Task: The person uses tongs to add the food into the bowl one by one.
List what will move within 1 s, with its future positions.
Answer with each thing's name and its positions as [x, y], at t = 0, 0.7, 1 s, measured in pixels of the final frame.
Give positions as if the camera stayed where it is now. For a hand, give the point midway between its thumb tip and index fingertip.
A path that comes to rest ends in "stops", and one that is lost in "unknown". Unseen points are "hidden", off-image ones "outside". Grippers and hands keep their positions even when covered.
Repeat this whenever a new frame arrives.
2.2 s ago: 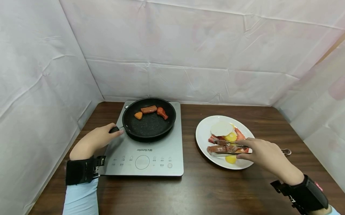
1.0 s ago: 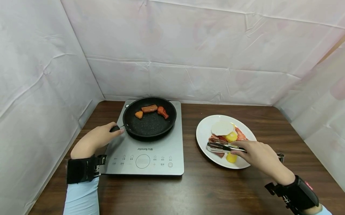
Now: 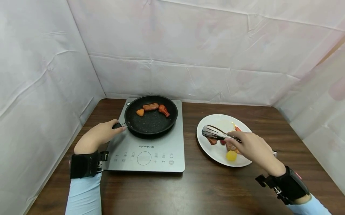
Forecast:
metal tongs: [235, 139] [220, 132] [215, 129]
sausage piece: [212, 131] [199, 125] [194, 123]
right hand: [226, 141] [213, 136] [206, 132]

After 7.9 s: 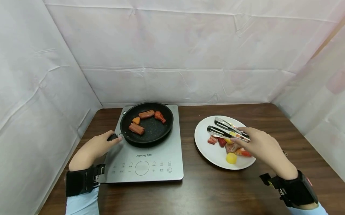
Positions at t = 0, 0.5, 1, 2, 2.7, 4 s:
metal tongs: [243, 136] [258, 144] [259, 147] [261, 148] [261, 145] [230, 131]
larger yellow corn piece: [230, 139] [230, 139] [230, 139] [234, 135] [232, 130] [202, 121]
right hand: [233, 135] [250, 144] [251, 147] [254, 146] [252, 143] [223, 130]

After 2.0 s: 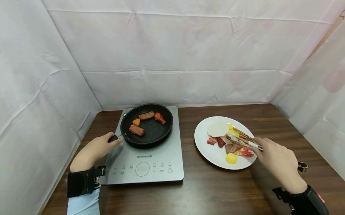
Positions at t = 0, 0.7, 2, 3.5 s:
metal tongs: [260, 148] [260, 145] [229, 131] [169, 119]
larger yellow corn piece: [233, 135] [231, 130] [201, 121] [148, 118]
right hand: [253, 146] [251, 142] [222, 130] [162, 120]

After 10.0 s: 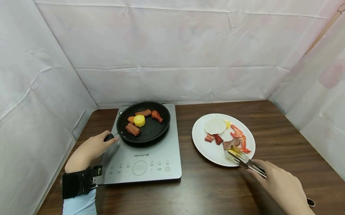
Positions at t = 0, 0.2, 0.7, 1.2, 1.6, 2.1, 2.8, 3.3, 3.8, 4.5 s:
metal tongs: [263, 172] [263, 172] [263, 174] [262, 174] [260, 173] [251, 165] [229, 141] [210, 132] [187, 123] [172, 120]
smaller yellow corn piece: [233, 153] [233, 154] [234, 154] [233, 154] [230, 154] [222, 147] [201, 128] [184, 121] [163, 116] [151, 117]
right hand: [251, 168] [251, 169] [251, 170] [250, 171] [247, 171] [240, 160] [219, 143] [201, 133] [178, 124] [163, 119]

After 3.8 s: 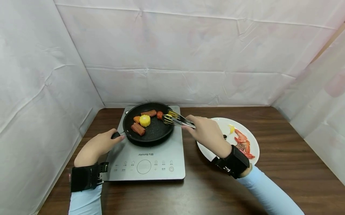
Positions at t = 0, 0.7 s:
metal tongs: [192, 125] [177, 121]
smaller yellow corn piece: [169, 117] [157, 118]
right hand: [184, 125] [169, 120]

